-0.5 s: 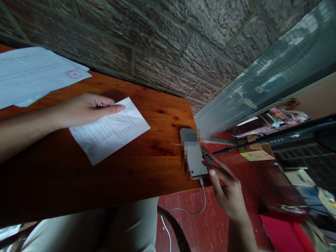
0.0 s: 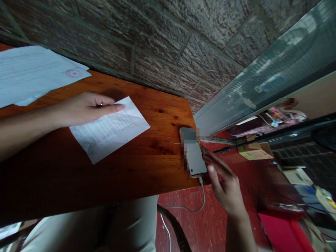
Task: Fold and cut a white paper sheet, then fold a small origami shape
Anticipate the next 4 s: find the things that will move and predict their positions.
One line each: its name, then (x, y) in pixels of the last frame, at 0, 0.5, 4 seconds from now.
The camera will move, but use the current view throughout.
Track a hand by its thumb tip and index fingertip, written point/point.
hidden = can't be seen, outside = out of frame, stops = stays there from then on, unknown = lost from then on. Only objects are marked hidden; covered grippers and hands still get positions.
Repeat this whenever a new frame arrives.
right hand: (208, 168)/(202, 158) (207, 170)/(202, 158) (203, 175)/(201, 162)

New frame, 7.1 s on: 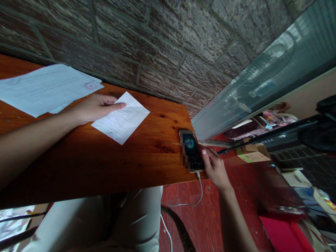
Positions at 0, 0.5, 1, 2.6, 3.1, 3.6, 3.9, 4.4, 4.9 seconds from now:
right hand: (203, 152)/(197, 148) (208, 167)/(200, 161) (206, 168)/(199, 161) (206, 169)/(199, 162) (206, 170)/(199, 162) (206, 170)/(200, 162) (207, 170)/(200, 162) (207, 170)/(201, 162) (201, 163)/(198, 156)

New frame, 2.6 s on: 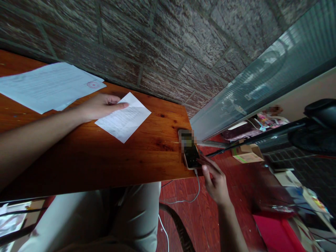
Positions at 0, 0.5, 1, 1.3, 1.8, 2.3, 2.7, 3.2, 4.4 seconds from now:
white creased paper sheet: hidden (124, 118) (124, 118) (125, 118) (124, 119) (127, 116) (127, 105) (124, 95) (125, 102)
right hand: (203, 167)/(197, 160) (203, 167)/(197, 160) (203, 168)/(197, 160) (204, 167)/(198, 160) (204, 167)/(198, 160) (198, 161)/(196, 154) (136, 105)/(140, 99) (126, 86)/(128, 89) (137, 100)/(138, 99)

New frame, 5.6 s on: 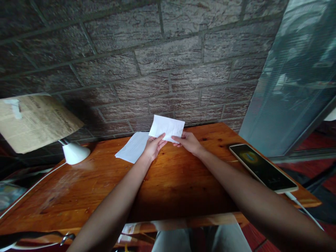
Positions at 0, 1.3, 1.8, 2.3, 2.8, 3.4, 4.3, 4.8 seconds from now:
white creased paper sheet: (167, 129) (167, 128) (168, 126) (167, 122) (170, 124) (172, 127) (177, 148) (168, 144)
left hand: (165, 134)/(163, 132) (172, 137)/(170, 131) (172, 136)/(168, 134) (166, 132)/(165, 130) (166, 132)/(165, 131) (167, 132)/(165, 132) (170, 138)/(169, 133) (163, 132)/(162, 129)
right hand: (171, 137)/(173, 137) (174, 132)/(176, 127) (177, 128)/(180, 123) (176, 130)/(177, 128) (170, 137)/(170, 135) (178, 128)/(184, 119) (176, 139)/(175, 137) (171, 139)/(171, 135)

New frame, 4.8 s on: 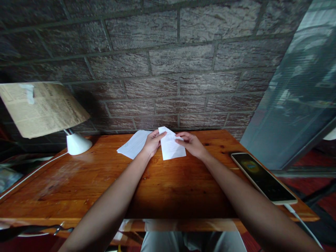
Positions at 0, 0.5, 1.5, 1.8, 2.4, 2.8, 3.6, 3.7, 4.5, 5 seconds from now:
white creased paper sheet: (171, 145) (172, 145) (173, 144) (174, 144) (174, 146) (174, 142) (180, 142) (179, 140) (175, 133) (174, 135)
left hand: (168, 133)/(167, 130) (170, 133)/(170, 132) (173, 134)/(172, 131) (170, 132)/(171, 132) (172, 134)/(170, 133) (173, 136)/(173, 133) (173, 136)/(173, 136) (172, 135)/(172, 136) (160, 129)/(157, 133) (157, 128)/(156, 131)
right hand: (176, 140)/(175, 137) (173, 144)/(172, 132) (178, 133)/(175, 136) (179, 133)/(176, 135) (177, 136)/(176, 136) (180, 133)/(178, 133) (186, 130)/(189, 126) (187, 130)/(192, 124) (186, 133)/(187, 133) (185, 136)/(184, 136)

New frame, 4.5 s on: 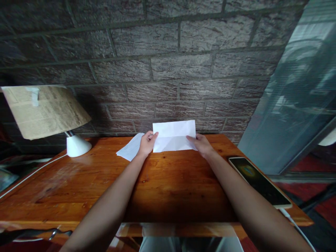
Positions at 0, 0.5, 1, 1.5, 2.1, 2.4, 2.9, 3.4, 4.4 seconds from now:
white creased paper sheet: (174, 137) (173, 139) (178, 149) (176, 150) (174, 149) (169, 153) (168, 154) (169, 159) (167, 161)
left hand: (160, 133)/(157, 136) (157, 131)/(156, 134) (162, 135)/(157, 128) (170, 138)/(171, 139) (166, 134)/(168, 136) (161, 132)/(166, 132) (164, 132)/(165, 131) (162, 128)/(165, 129) (163, 130)/(163, 128)
right hand: (185, 137)/(186, 136) (184, 140)/(183, 140) (189, 138)/(189, 140) (178, 144)/(176, 139) (177, 140)/(175, 139) (178, 150)/(165, 142) (169, 151)/(166, 142) (169, 144)/(170, 147) (169, 154)/(168, 154)

